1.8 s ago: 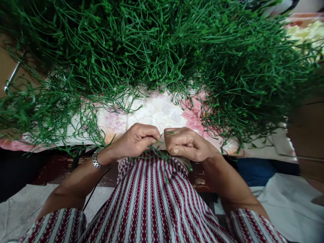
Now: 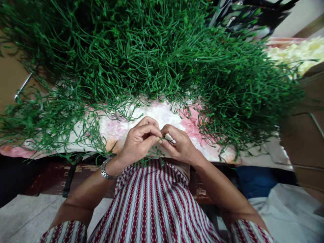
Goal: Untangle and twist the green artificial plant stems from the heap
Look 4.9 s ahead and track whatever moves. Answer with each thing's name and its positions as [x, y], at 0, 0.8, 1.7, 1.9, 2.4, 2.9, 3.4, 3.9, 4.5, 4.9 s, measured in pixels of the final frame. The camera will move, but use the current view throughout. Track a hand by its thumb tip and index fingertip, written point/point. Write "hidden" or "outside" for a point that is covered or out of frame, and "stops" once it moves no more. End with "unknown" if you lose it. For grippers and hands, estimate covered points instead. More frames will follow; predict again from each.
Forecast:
small tangle of green artificial stems: [156, 146] [145, 146] [157, 140] [162, 145] [165, 167] [130, 162] [154, 137] [149, 148] [151, 137] [163, 145]
left hand: [161, 137]/[161, 139] [156, 128]/[154, 131] [150, 139]/[152, 142] [150, 143]/[153, 149] [148, 159]/[152, 169] [132, 155]/[130, 167] [155, 130]/[152, 130] [153, 131]/[149, 137] [153, 128]/[148, 130] [159, 147]/[157, 155]
right hand: [160, 140]/[161, 139] [151, 148]/[152, 139] [155, 145]/[159, 143] [160, 146]/[165, 149] [171, 158]/[175, 164] unknown

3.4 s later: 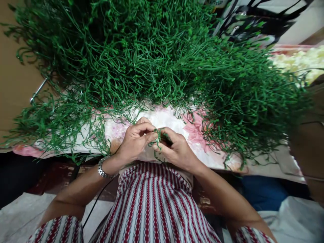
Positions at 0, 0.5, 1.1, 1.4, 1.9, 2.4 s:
small tangle of green artificial stems: [158, 141] [153, 152] [154, 142] [166, 149] [149, 152] [154, 139]
left hand: [159, 134]/[156, 134] [157, 136]/[153, 141] [157, 133]/[152, 135] [162, 152]/[161, 159] [143, 146]/[144, 153] [156, 131]/[155, 135]
right hand: [154, 146]/[154, 138] [158, 152]/[160, 155] [173, 147]/[173, 151] [172, 151]/[170, 154] [198, 148]/[194, 150] [155, 144]/[157, 147]

